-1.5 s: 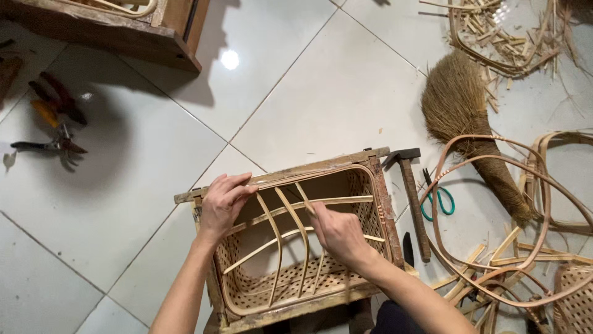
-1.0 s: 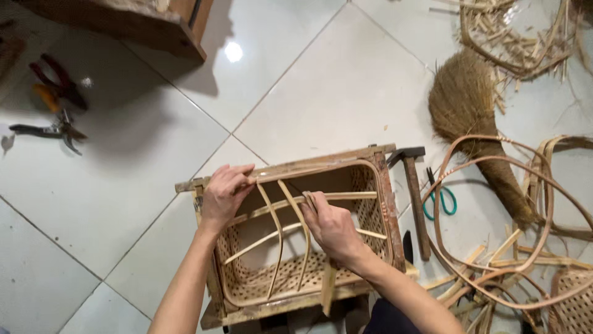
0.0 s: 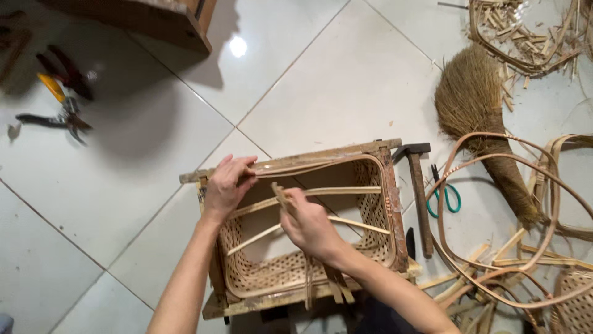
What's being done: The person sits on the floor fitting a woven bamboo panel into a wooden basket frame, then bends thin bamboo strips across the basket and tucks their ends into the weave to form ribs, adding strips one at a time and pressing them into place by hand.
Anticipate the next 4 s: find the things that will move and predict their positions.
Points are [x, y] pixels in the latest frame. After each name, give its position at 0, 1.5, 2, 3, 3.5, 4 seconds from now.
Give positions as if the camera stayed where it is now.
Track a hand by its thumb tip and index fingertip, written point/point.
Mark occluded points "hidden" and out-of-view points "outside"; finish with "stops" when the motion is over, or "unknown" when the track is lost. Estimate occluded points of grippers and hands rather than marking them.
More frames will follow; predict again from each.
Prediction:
wooden-handled knife: [411, 249] [411, 249] [411, 249] [411, 249] [417, 280] [421, 200]
long thin bamboo rim strip: [296, 172] [294, 185] [294, 184] [288, 196] [291, 186] [297, 170]
left hand: [254, 180]/[254, 159] [285, 200]/[293, 179] [286, 199]/[295, 178] [276, 207]/[284, 192] [285, 197]/[293, 182] [294, 181]/[303, 163]
right hand: [289, 206]/[289, 192] [399, 239]/[400, 226] [398, 241]/[401, 230] [441, 245]/[441, 239] [413, 260]/[414, 241] [409, 186]/[407, 175]

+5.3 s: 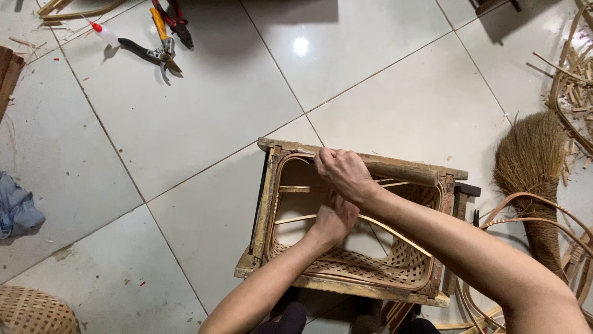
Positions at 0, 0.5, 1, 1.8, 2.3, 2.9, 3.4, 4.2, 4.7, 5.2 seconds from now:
wooden-handled knife: [382, 167] [396, 172] [385, 169] [409, 173] [436, 180] [446, 190] [477, 196] [504, 204] [483, 205] [472, 195]
left hand: [358, 205]/[354, 188] [357, 202]/[354, 187] [360, 195]/[354, 182] [353, 203]/[356, 185] [353, 202]/[357, 185] [343, 202]/[356, 183] [344, 203]/[356, 185] [343, 205]/[357, 187] [335, 205]/[353, 188] [330, 206]/[351, 191]
right hand: [327, 164]/[331, 155] [352, 167]/[353, 156] [339, 163]/[344, 157] [352, 168]/[363, 160] [388, 172]/[378, 158] [397, 179]/[390, 170] [419, 175]/[415, 166] [440, 182]/[438, 175] [421, 189]/[416, 179] [417, 181]/[411, 172]

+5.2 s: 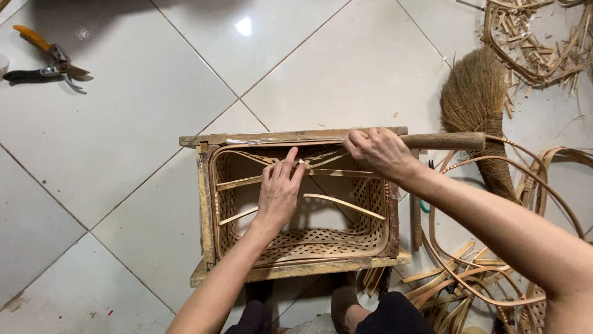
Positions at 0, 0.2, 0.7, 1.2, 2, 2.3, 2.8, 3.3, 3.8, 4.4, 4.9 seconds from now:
wooden-handled knife: [412, 142] [431, 143] [469, 133] [407, 150] [429, 191] [409, 214] [405, 229] [436, 188] [424, 141] [414, 107] [449, 143]
left hand: [283, 183]/[300, 163] [284, 184]/[301, 163] [292, 184]/[302, 164] [287, 181]/[297, 167] [300, 161]/[297, 151] [304, 172]/[304, 165] [293, 169]/[296, 161] [294, 153]/[290, 149] [294, 150]/[290, 147] [294, 152]/[294, 144] [274, 150]/[269, 145]
right hand: [363, 139]/[356, 131] [378, 139]/[374, 133] [395, 138]/[389, 132] [363, 145]/[359, 140] [419, 149]/[407, 149] [391, 176]/[400, 173] [387, 201]/[397, 182] [407, 158]/[405, 152] [350, 146]/[345, 139] [335, 143]/[345, 139] [396, 122]/[396, 125]

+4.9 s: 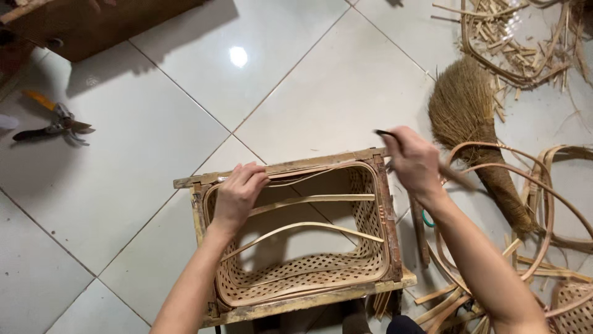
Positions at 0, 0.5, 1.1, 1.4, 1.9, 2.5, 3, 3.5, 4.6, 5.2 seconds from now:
wooden-handled knife: [428, 162] [403, 248] [412, 247] stops
short bamboo strip: hidden hidden hidden hidden [420, 238] [352, 237] [354, 234] [346, 234] [348, 226] [348, 226]
left hand: [267, 180]/[262, 175] [217, 184]/[214, 178] [336, 315]/[335, 287] [338, 307]/[334, 288] [335, 308]/[331, 291] [333, 313]/[332, 292] [308, 182]/[306, 175] [309, 178]/[304, 177] [289, 182]/[287, 178] [298, 250]/[296, 232]
right hand: [383, 140]/[385, 143] [391, 207]/[390, 200] [396, 265]/[400, 255] [404, 253]/[399, 254] [422, 209]/[410, 204] [341, 187]/[339, 194] [335, 187]/[339, 190] [324, 189]/[331, 192] [341, 179]/[343, 160] [390, 240]/[396, 234]

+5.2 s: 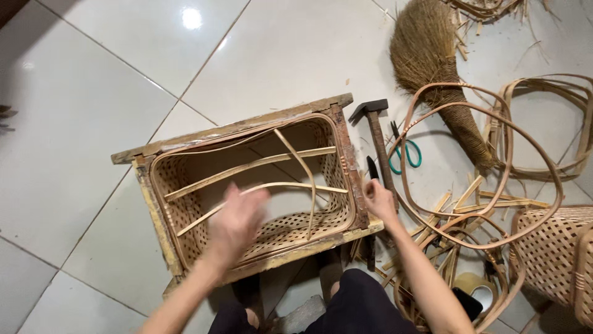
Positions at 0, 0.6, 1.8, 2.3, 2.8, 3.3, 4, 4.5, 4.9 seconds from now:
short bamboo strip: hidden [392, 195] [290, 187] [284, 186] [283, 184] [277, 182] stops
short bamboo strip: hidden hidden hidden hidden hidden [400, 150] [365, 115] [258, 189] [264, 190]
left hand: [265, 208]/[261, 190] [284, 264]/[277, 246] [247, 137]/[244, 131] [237, 142]/[234, 133] [211, 146]/[209, 140] [206, 152]/[211, 145] [212, 145]/[214, 140] [222, 138]/[218, 134] [221, 138]/[217, 133]
right hand: [360, 189]/[365, 182] [386, 131]/[380, 134] [265, 144]/[273, 145] [258, 149]/[264, 140] [230, 136]/[224, 118] [374, 142]/[375, 138] [357, 93]/[350, 92] [248, 132]/[247, 132] [243, 139]/[247, 141]

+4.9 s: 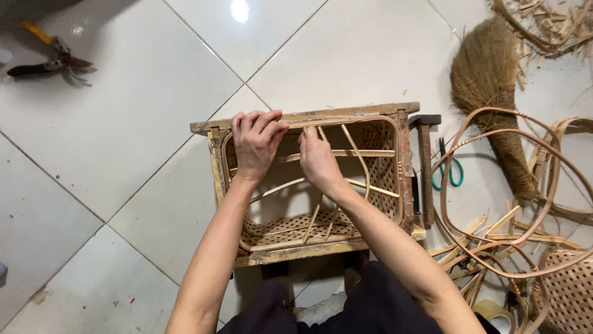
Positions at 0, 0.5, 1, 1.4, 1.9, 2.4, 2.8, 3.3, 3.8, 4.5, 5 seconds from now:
hammer: [425, 169] [425, 169] [425, 169] [425, 169] [425, 169] [425, 169] [425, 169] [425, 160] [444, 138] [272, 137] [342, 130]
short bamboo strip: hidden hidden [426, 193] [435, 181] [296, 184] [299, 183] [297, 183] [295, 175] stops
left hand: [285, 130]/[282, 125] [283, 131]/[282, 125] [242, 147]/[251, 138] [252, 141]/[250, 137] [263, 132]/[260, 127] [265, 130]/[262, 125] [264, 130]/[261, 125] [220, 176]/[210, 157] [245, 224]/[225, 194] [245, 216]/[226, 196] [240, 219]/[223, 199]
right hand: [303, 134]/[305, 137] [295, 142]/[300, 138] [406, 171]/[409, 169] [424, 161]/[425, 154] [291, 132]/[284, 131] [280, 138]/[283, 133] [276, 142]/[281, 136] [422, 152]/[435, 139] [437, 143]/[446, 127] [307, 151]/[284, 130] [363, 159]/[357, 130]

